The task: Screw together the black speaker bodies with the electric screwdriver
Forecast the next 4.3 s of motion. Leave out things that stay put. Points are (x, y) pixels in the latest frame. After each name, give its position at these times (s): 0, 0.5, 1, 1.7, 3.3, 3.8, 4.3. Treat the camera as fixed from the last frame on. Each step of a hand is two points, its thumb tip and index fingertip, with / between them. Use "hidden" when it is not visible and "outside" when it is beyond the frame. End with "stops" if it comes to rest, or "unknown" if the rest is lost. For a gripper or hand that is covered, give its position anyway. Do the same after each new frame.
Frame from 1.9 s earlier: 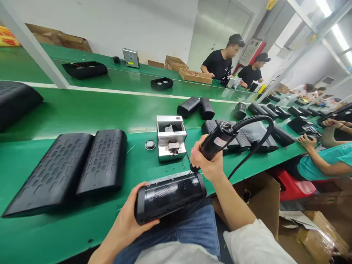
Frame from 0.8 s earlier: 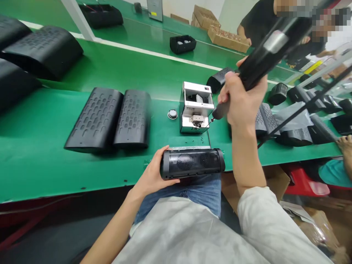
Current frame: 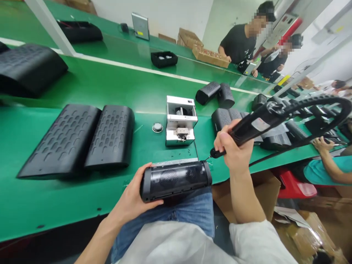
black corded electric screwdriver: (250, 128) (238, 117) (290, 95) (226, 81) hidden hidden hidden
black speaker body: (176, 180) (166, 178) (178, 176) (181, 177) (177, 184) (180, 187) (181, 179)
left hand: (161, 195)/(151, 164) (157, 190)/(147, 160) (162, 194)/(151, 162) (167, 197)/(153, 161) (172, 203)/(152, 167) (176, 207)/(161, 163) (168, 197)/(154, 164)
right hand: (218, 130)/(229, 129) (215, 131)/(218, 125) (252, 90)/(268, 83) (193, 83)/(213, 80) unknown

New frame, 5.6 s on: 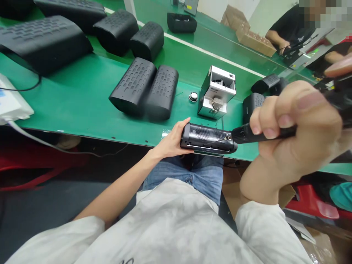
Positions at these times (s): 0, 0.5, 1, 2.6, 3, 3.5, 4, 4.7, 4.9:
black corded electric screwdriver: (313, 117) hidden hidden hidden (307, 126) (286, 118) outside (286, 33) (336, 51)
black speaker body: (209, 139) (209, 144) (204, 142) (205, 138) (206, 138) (194, 138) (204, 140) stops

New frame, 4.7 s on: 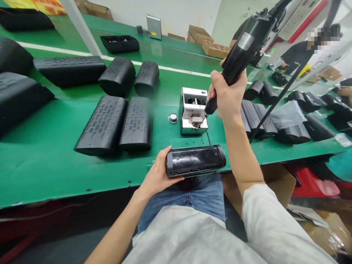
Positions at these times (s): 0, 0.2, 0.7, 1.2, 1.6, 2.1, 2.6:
black corded electric screwdriver: (238, 60) (282, 78) (337, 146) (286, 146) (296, 144) outside (257, 150)
black speaker body: (195, 161) (195, 159) (193, 160) (193, 161) (191, 162) (188, 160) (246, 81)
left hand: (182, 176)/(171, 146) (182, 176)/(171, 146) (182, 176)/(169, 145) (182, 178)/(170, 147) (179, 176)/(170, 150) (177, 170)/(171, 145) (240, 91)/(227, 73)
right hand: (213, 65)/(224, 66) (251, 81)/(268, 71) (300, 132)/(336, 124) (255, 143)/(270, 140) (253, 143)/(268, 140) outside (262, 143)/(254, 141)

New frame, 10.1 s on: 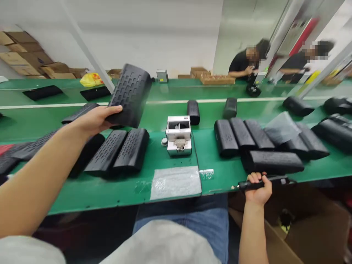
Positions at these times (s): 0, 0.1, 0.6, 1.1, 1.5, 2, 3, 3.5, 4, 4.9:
black corded electric screwdriver: (264, 183) (265, 183) (310, 207) (248, 129) (184, 99) (184, 96) (119, 126) hidden hidden (178, 101)
black speaker body: (130, 95) (135, 115) (180, 173) (182, 184) (180, 182) (179, 182) (176, 181) (179, 183) stops
left hand: (131, 103)/(131, 111) (131, 138)/(128, 128) (169, 188)/(173, 163) (167, 200)/(161, 165) (168, 200)/(161, 166) (168, 201)/(161, 166) (169, 205)/(162, 167) (178, 209)/(177, 171) (177, 211)/(174, 171) (170, 201)/(164, 168)
right hand: (272, 175)/(263, 173) (274, 176)/(265, 175) (341, 211)/(334, 207) (240, 122)/(250, 107) (166, 101)/(178, 102) (171, 98)/(176, 98) (115, 123)/(114, 117) unknown

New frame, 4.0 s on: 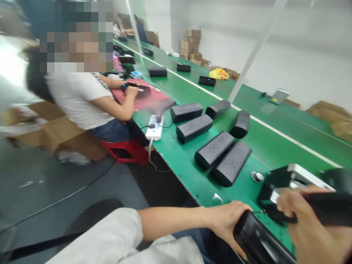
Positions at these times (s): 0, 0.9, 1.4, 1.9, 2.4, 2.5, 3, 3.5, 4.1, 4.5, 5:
black speaker body: (261, 242) (274, 253) (274, 253) (276, 254) (258, 242) (258, 242) (261, 244) (271, 253) (273, 254) (271, 253) (267, 251)
left hand: outside/(255, 217) (244, 253)/(256, 209) (245, 253)/(256, 208) (248, 256)/(258, 209) (237, 238)/(250, 206) (236, 235)/(249, 206) (241, 238)/(249, 205) (241, 245)/(251, 206) stops

